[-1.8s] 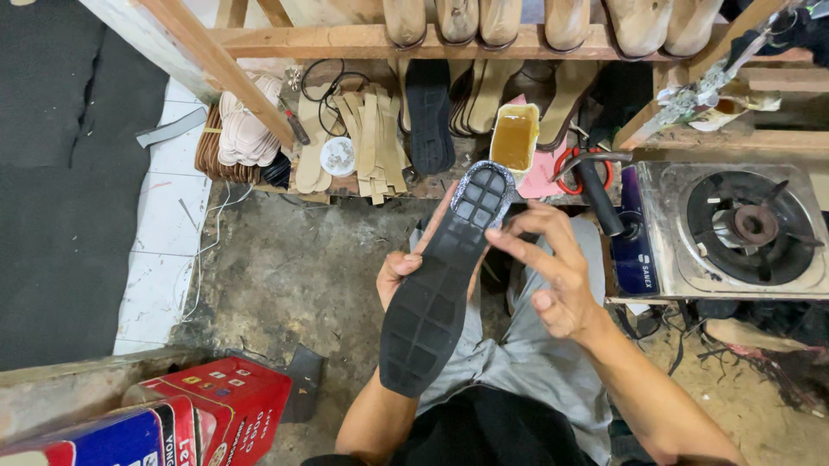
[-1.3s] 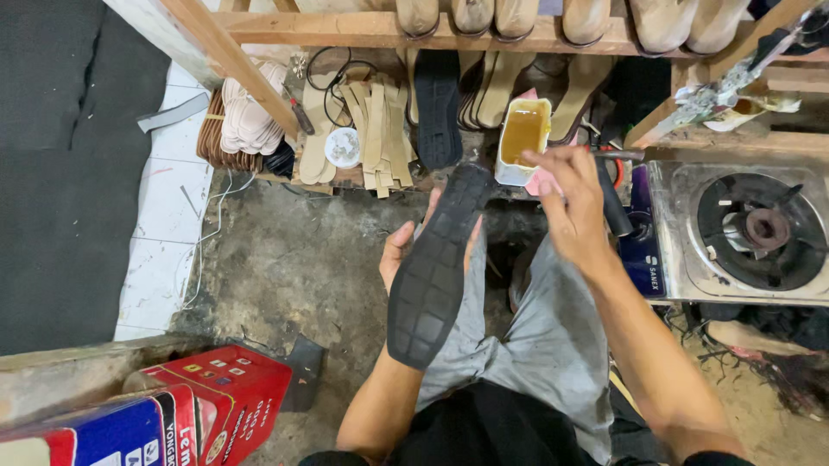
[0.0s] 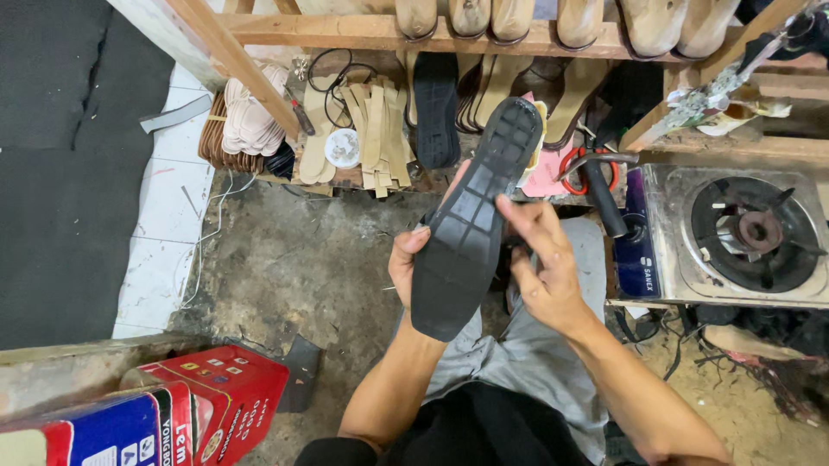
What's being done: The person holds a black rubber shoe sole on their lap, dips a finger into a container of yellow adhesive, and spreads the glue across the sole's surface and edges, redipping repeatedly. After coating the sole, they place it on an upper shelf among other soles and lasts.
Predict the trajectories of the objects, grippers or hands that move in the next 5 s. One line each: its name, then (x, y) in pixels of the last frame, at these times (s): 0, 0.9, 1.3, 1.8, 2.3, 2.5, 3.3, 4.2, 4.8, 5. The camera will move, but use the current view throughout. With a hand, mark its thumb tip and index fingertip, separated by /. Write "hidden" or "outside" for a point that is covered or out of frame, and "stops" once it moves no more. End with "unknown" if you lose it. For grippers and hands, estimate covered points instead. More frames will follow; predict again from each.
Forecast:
black rubber shoe sole: (474, 217) (464, 183) (456, 175) (387, 178) (374, 207) (434, 234) (432, 264) (450, 280) (465, 288) (469, 290)
left hand: (415, 232)/(470, 164) (415, 198)/(450, 123) (407, 190)/(436, 113) (387, 217)/(326, 141) (419, 291)/(359, 228) (383, 208)/(426, 184) (390, 266)/(439, 212) (400, 291)/(455, 247) (425, 319)/(469, 215) (429, 326)/(479, 223)
right hand: (522, 261)/(500, 203) (514, 271)/(486, 231) (519, 273)/(492, 231) (503, 307)/(482, 256) (550, 235)/(508, 194) (552, 173)/(537, 144) (549, 172)/(541, 168) (631, 248)/(519, 208) (575, 269)/(519, 190) (563, 265)/(502, 189)

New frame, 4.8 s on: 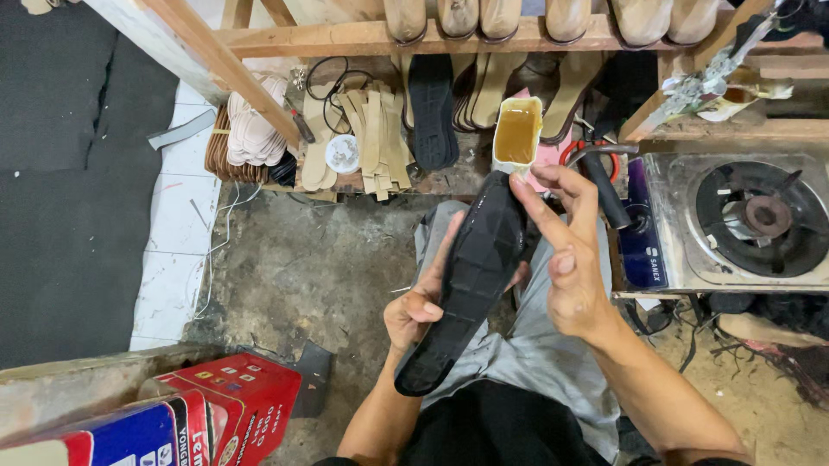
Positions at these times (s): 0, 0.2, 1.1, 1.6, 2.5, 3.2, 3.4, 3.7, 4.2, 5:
black rubber shoe sole: (466, 285) (471, 287) (450, 247) (433, 242) (456, 209) (451, 198) (447, 196) (429, 223) (444, 215) (472, 226)
left hand: (427, 317)/(468, 213) (432, 324)/(478, 220) (410, 259)/(438, 195) (395, 228)/(421, 204) (399, 216)/(443, 174) (393, 207)/(437, 163) (389, 207)/(433, 165) (378, 223)/(419, 185) (383, 225)/(435, 176) (404, 227)/(461, 183)
right hand: (572, 260)/(515, 185) (559, 257)/(498, 185) (511, 294)/(478, 234) (517, 261)/(486, 230) (553, 218)/(486, 187) (525, 333)/(465, 289) (500, 320)/(463, 269) (512, 160)/(518, 137) (544, 148)/(519, 158) (523, 225)/(482, 178)

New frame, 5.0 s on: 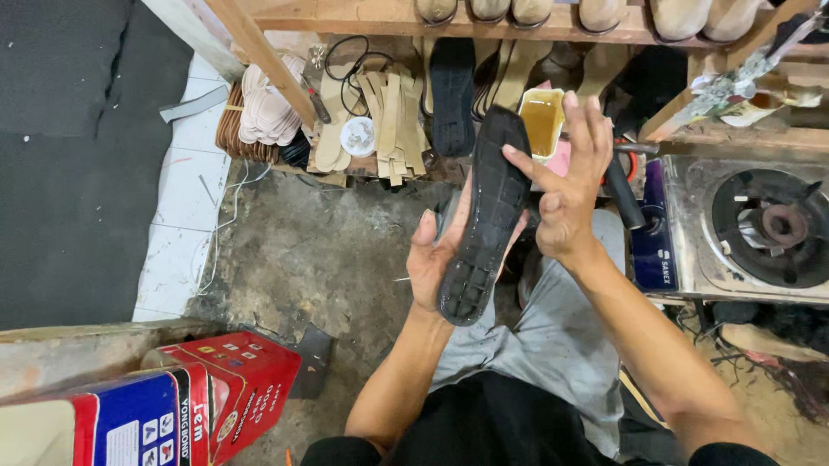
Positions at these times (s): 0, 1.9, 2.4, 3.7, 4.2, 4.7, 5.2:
black rubber shoe sole: (452, 96) (452, 96) (453, 94) (480, 171) (471, 168) (419, 165) (451, 254)
left hand: (420, 212)/(480, 172) outside (467, 126)/(436, 99) (438, 169)/(490, 128) (426, 166)/(475, 113) (391, 189)/(379, 118) (405, 193)/(425, 164)
right hand: (541, 216)/(501, 167) (583, 243)/(596, 211) (550, 231)/(565, 194) (575, 265)/(508, 199) (560, 318)/(505, 241) (515, 331)/(496, 249) (534, 239)/(569, 155)

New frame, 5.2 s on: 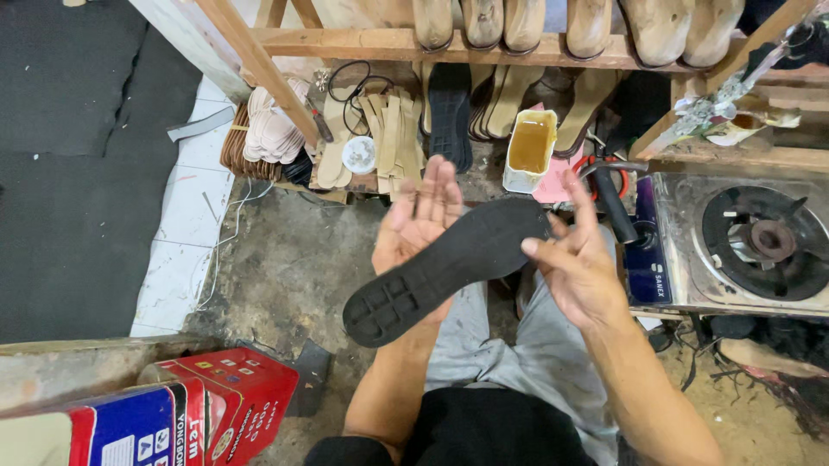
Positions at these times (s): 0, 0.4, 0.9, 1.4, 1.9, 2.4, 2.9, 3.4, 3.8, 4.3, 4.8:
black rubber shoe sole: (447, 265) (460, 275) (463, 284) (466, 281) (442, 286) (428, 264) (456, 262) (458, 255) (459, 253) (448, 249) (444, 237)
left hand: (403, 208)/(422, 180) (411, 260)/(479, 188) (424, 273)/(475, 243) (420, 284)/(479, 212) (422, 250)/(470, 214) (403, 251)/(442, 215) (422, 264)/(469, 230) (424, 259)/(467, 225) (424, 255)/(463, 213) (418, 244)/(456, 214) (411, 239)/(444, 208)
right hand: (528, 252)/(561, 172) (563, 220)/(558, 182) (565, 225)/(537, 199) (566, 225)/(525, 189) (568, 153)/(544, 112) (556, 185)/(548, 182) (530, 231)/(509, 194) (515, 273)/(483, 254) (516, 275)/(483, 255) (524, 251)/(489, 229) (548, 178)/(530, 163)

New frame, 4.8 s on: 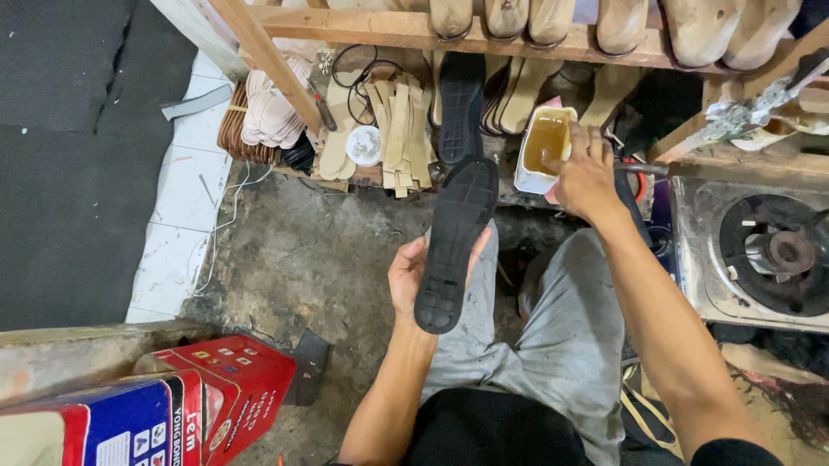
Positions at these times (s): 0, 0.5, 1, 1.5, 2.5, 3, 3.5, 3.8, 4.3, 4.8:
black rubber shoe sole: (455, 243) (486, 223) (496, 206) (485, 189) (394, 268) (427, 300) (442, 312) stops
left hand: (419, 241)/(454, 209) (447, 250)/(481, 191) (447, 239)/(483, 174) (446, 225)/(469, 141) (366, 236)/(399, 174) (408, 251)/(447, 216) (395, 251)/(475, 219) (389, 255)/(473, 218) (387, 258)/(467, 216) (389, 258)/(463, 218)
right hand: (560, 177)/(542, 160) (530, 257)/(516, 210) (524, 304)/(500, 288) (535, 304)/(511, 289) (521, 269)/(536, 186) (531, 171)/(547, 156) (622, 272)/(519, 226) (603, 292)/(520, 242) (544, 314)/(512, 250) (531, 281)/(513, 226)

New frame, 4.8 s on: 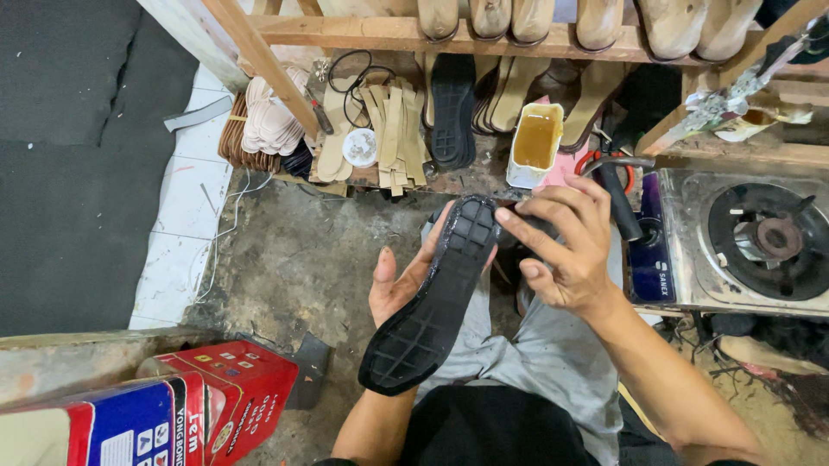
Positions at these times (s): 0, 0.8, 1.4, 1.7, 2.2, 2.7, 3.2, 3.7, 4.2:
black rubber shoe sole: (434, 296) (430, 268) (444, 265) (447, 260) (432, 257) (423, 249) (457, 217) (464, 203) (450, 190)
left hand: (384, 248)/(455, 209) (380, 238)/(433, 202) (380, 237)/(448, 197) (382, 230)/(449, 191) (383, 227)/(436, 198) (381, 238)/(418, 203) (393, 210)/(453, 173) (400, 198)/(460, 157) (386, 188)/(456, 146)
right hand: (519, 264)/(502, 213) (533, 184)/(529, 184) (558, 300)/(489, 251) (528, 314)/(476, 257) (500, 343)/(457, 297) (522, 164)/(532, 148) (564, 230)/(499, 193) (555, 267)/(501, 211) (516, 371)/(457, 309)

